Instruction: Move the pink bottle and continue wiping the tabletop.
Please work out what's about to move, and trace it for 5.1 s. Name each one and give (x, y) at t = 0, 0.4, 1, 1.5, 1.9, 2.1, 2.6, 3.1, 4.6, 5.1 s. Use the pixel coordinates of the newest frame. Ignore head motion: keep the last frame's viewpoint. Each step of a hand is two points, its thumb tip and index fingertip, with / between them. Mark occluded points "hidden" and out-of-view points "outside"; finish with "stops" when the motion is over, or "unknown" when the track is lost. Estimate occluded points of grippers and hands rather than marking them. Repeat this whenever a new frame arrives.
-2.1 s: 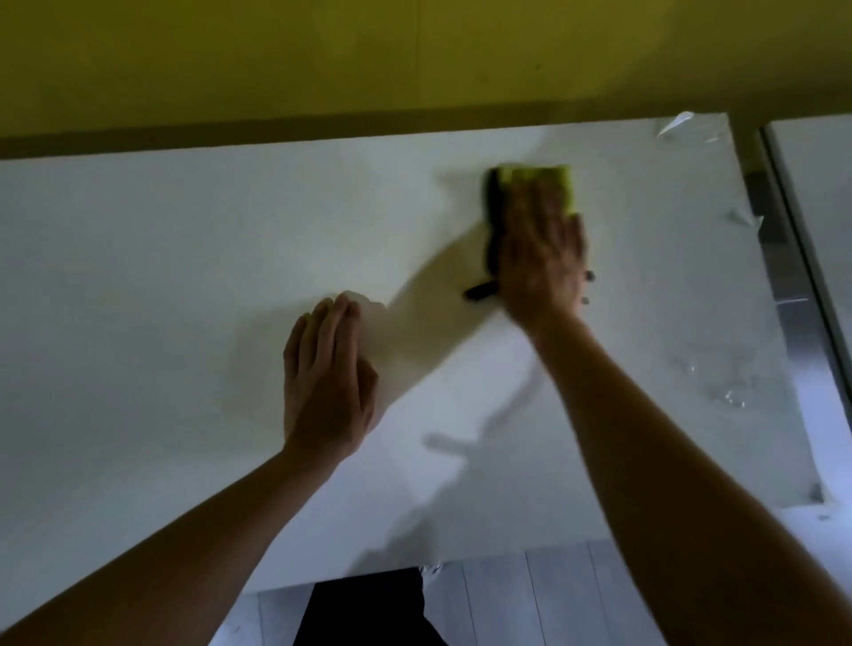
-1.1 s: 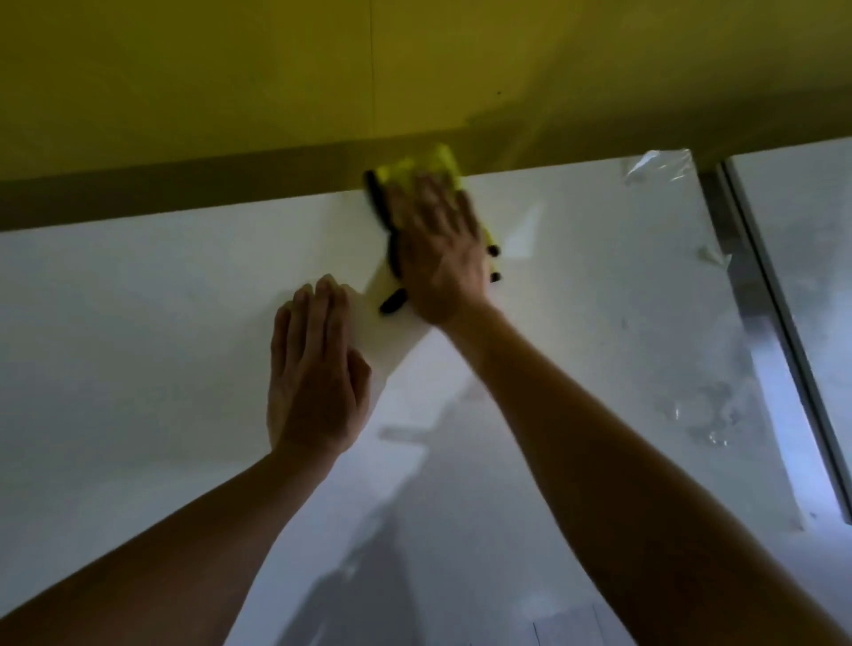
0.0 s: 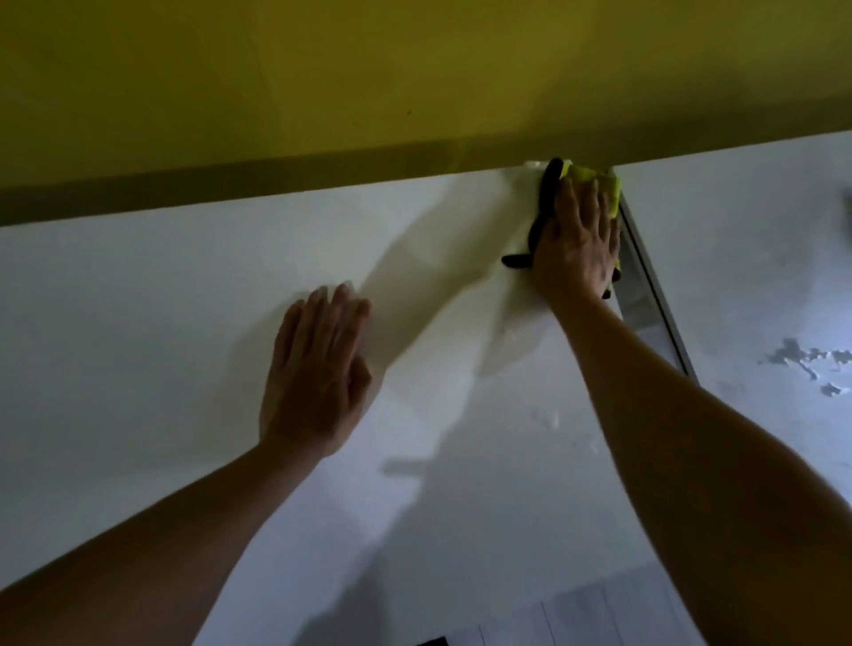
yellow and black cleaning cloth: (575, 224) (415, 251) (426, 303) (457, 346) (611, 355) (527, 388) (650, 442) (538, 544) (611, 314) (576, 217)
left hand: (353, 355)/(356, 297) (353, 353)/(354, 296) (347, 348)/(334, 291) (345, 344)/(337, 290) (348, 344)/(334, 290) (346, 347)/(337, 290) (377, 445)/(384, 390) (348, 517)/(355, 455) (483, 329)/(475, 282) (499, 291)/(486, 235)
right hand: (555, 216)/(577, 179) (395, 266)/(378, 218) (394, 327)/(389, 274) (420, 371)/(439, 310) (591, 360)/(604, 317) (492, 397)/(517, 343) (627, 440)/(648, 397) (505, 550)/(522, 498) (607, 310)/(636, 263) (572, 198)/(595, 162)

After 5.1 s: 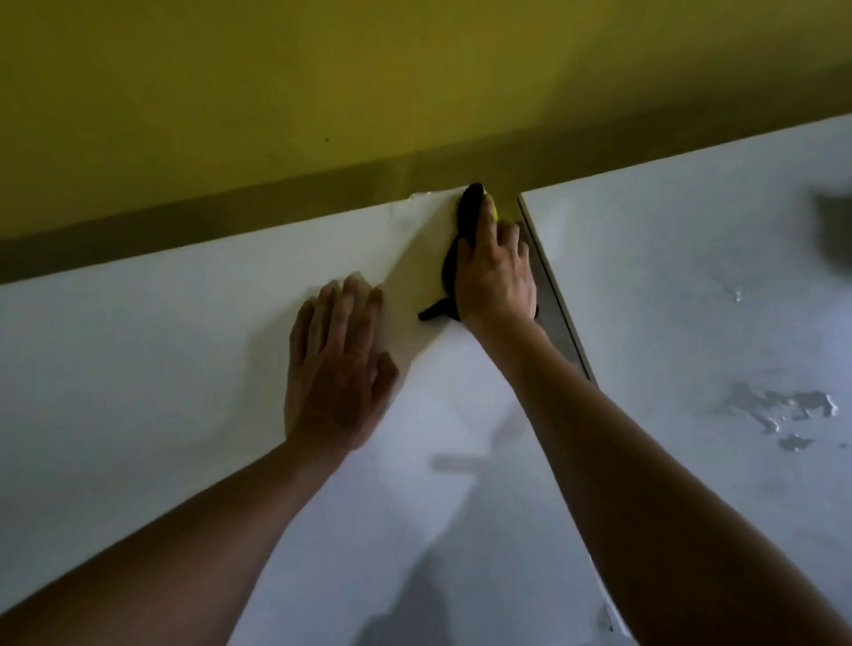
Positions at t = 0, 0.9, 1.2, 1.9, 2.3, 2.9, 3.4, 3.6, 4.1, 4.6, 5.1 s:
yellow and black cleaning cloth: (477, 256) (472, 212) (495, 287) (547, 448) (521, 358) (541, 423) (573, 527) (569, 506) (583, 572) (594, 621) (539, 591)
left hand: (381, 349)/(366, 286) (385, 337)/(369, 273) (388, 339)/(370, 277) (388, 338)/(369, 275) (387, 341)/(371, 275) (403, 489)/(404, 427) (395, 529)/(400, 458) (394, 528)/(400, 457) stops
right hand: (467, 236)/(493, 192) (469, 201)/(489, 160) (471, 292)/(515, 243) (545, 442)/(570, 396) (489, 372)/(540, 300) (491, 439)/(561, 359) (557, 521)/(603, 462) (550, 496)/(600, 443) (565, 557)/(621, 521) (585, 632)/(647, 618) (555, 587)/(627, 607)

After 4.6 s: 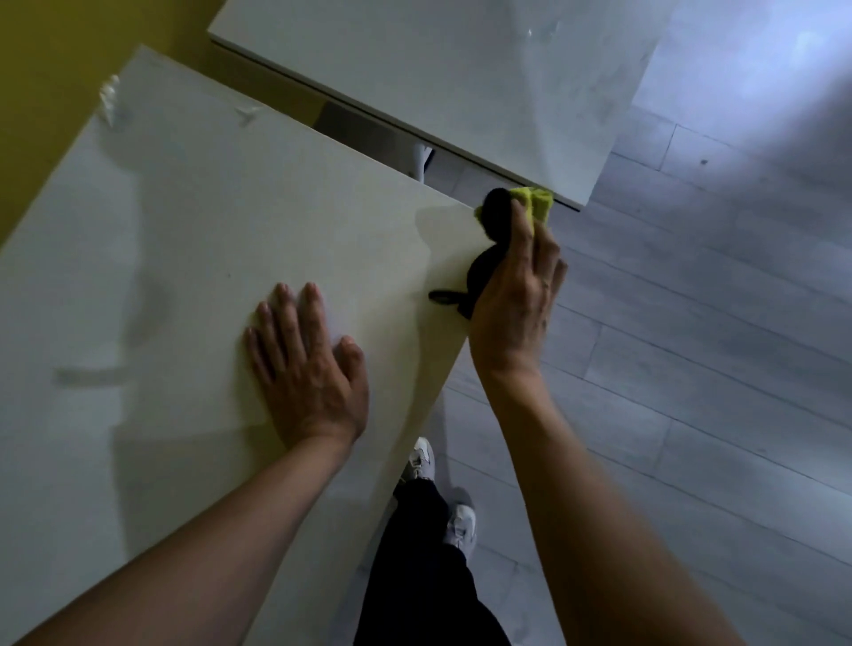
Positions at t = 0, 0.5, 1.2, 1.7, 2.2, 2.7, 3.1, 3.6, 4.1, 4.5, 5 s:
yellow and black cleaning cloth: (502, 249) (472, 279) (479, 263) (462, 282) (437, 332) (388, 449) (424, 476) (486, 472) (431, 440) (470, 392) (381, 483)
left hand: (340, 341)/(301, 288) (340, 339)/(301, 285) (342, 336)/(305, 283) (290, 484)/(283, 424) (274, 523)/(264, 459) outside/(260, 614) outside outside/(360, 639) outside/(310, 627) (324, 645)/(304, 574) (278, 532)/(268, 464)
right hand: (506, 262)/(521, 208) (476, 264)/(525, 229) (490, 263)/(527, 217) (462, 276)/(498, 233) (413, 314)/(490, 278) (355, 414)/(397, 390) (393, 446)/(432, 414) (458, 434)/(488, 417) (410, 414)/(448, 384) (483, 368)/(513, 350) (377, 484)/(429, 443)

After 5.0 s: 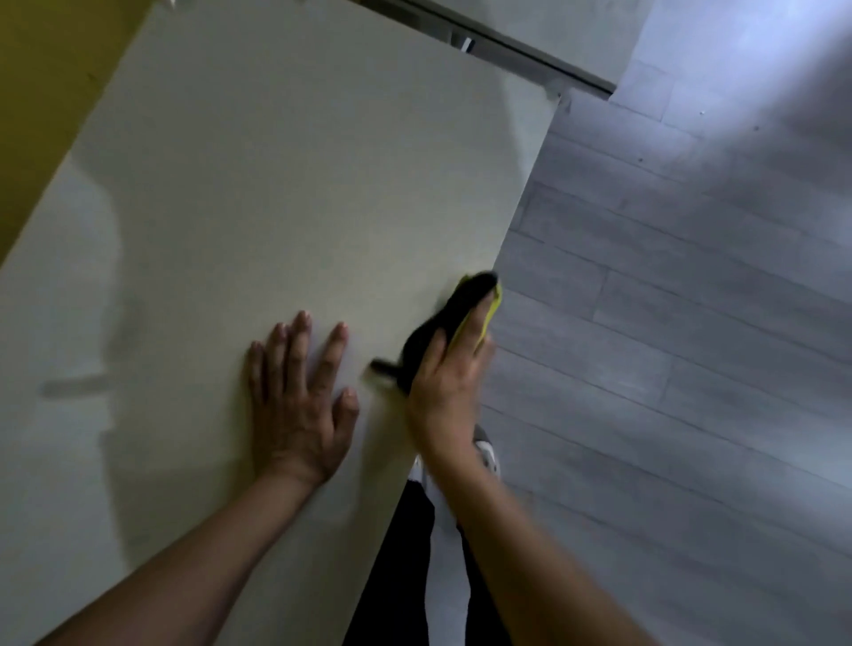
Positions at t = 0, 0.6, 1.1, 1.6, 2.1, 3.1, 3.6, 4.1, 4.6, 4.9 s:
yellow and black cleaning cloth: (445, 329) (479, 245) (501, 195) (407, 423) (385, 483) (374, 510) outside (369, 519) (319, 639) outside
left hand: (347, 383)/(333, 327) (346, 380)/(333, 321) (344, 377)/(336, 320) (336, 379)/(334, 324) (335, 383)/(335, 326) (246, 627)/(240, 563) (243, 628)/(241, 561) (242, 631)/(241, 566) outside outside
right hand: (441, 329)/(487, 290) (477, 248)/(518, 215) (499, 197)/(536, 161) (401, 422)/(444, 381) (365, 484)/(420, 440) (366, 511)/(408, 470) outside/(344, 637) (363, 532)/(403, 487) outside/(351, 603) outside/(344, 623)

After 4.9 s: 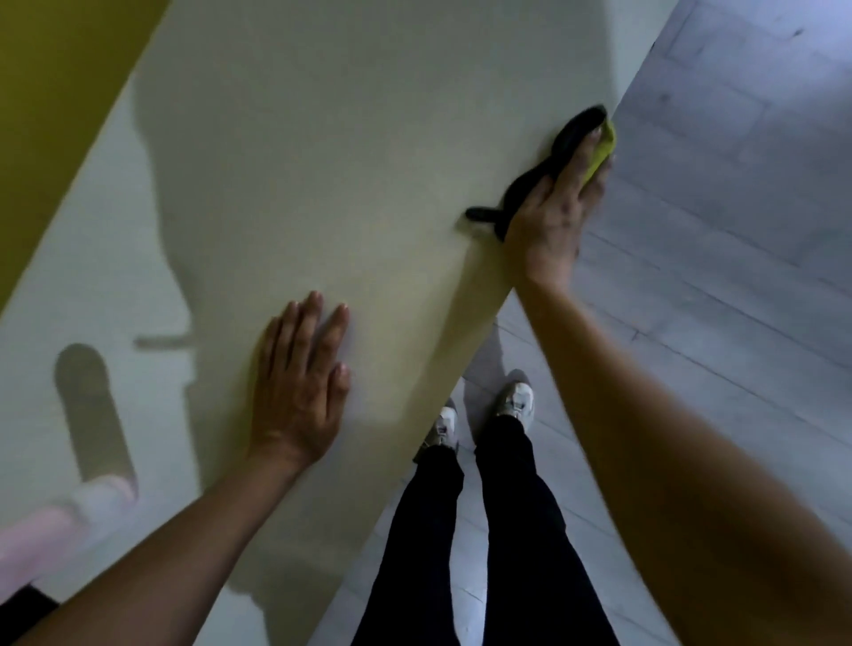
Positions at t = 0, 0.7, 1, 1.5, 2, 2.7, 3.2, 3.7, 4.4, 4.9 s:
yellow and black cleaning cloth: (556, 172) (524, 228) (395, 455) (486, 294) (374, 489) outside (337, 548) (326, 558) (349, 605) (223, 561)
left hand: (339, 358)/(336, 304) (339, 359)/(336, 304) (339, 361)/(336, 304) (338, 364)/(334, 306) (312, 405)/(317, 350) (217, 616)/(219, 564) (214, 615)/(220, 562) (202, 621)/(204, 566) (211, 612)/(208, 563) outside/(236, 612)
right hand: (552, 176)/(598, 136) (522, 233)/(566, 196) (389, 451)/(438, 416) (481, 303)/(526, 266) (368, 490)/(410, 457) outside/(306, 638) (330, 562)/(372, 529) (321, 572)/(369, 539) (333, 591)/(348, 544) (259, 565)/(160, 566)

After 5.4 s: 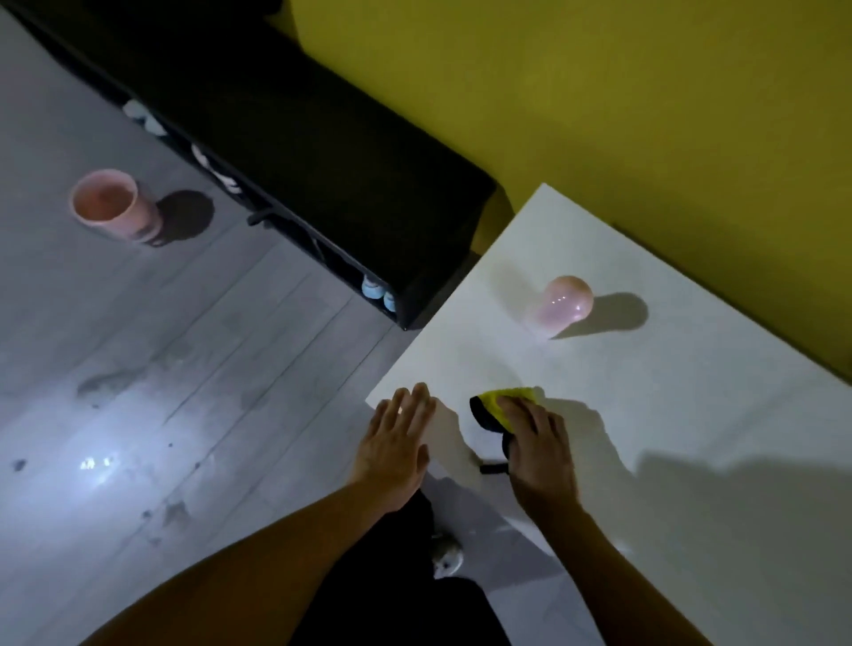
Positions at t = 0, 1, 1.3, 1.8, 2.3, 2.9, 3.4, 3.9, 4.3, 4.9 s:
yellow and black cleaning cloth: (510, 421) (420, 348) (441, 322) (486, 273) (472, 279) (498, 241) (509, 234) (592, 229) (574, 215) (658, 268)
left hand: (426, 437)/(426, 389) (455, 426)/(428, 394) (455, 426)/(426, 394) (456, 427)/(424, 397) (454, 415)/(421, 396) (475, 326)/(467, 294) (483, 322)/(480, 287) (482, 316)/(479, 289) (483, 313)/(477, 290) (610, 362)/(606, 332)
right hand: (516, 441)/(503, 404) (397, 369)/(375, 360) (408, 348)/(392, 344) (464, 289)/(441, 291) (451, 297)/(431, 296) (478, 256)/(470, 252) (491, 250)/(479, 246) (593, 216)/(588, 198) (563, 199)/(564, 178) (658, 260)/(651, 235)

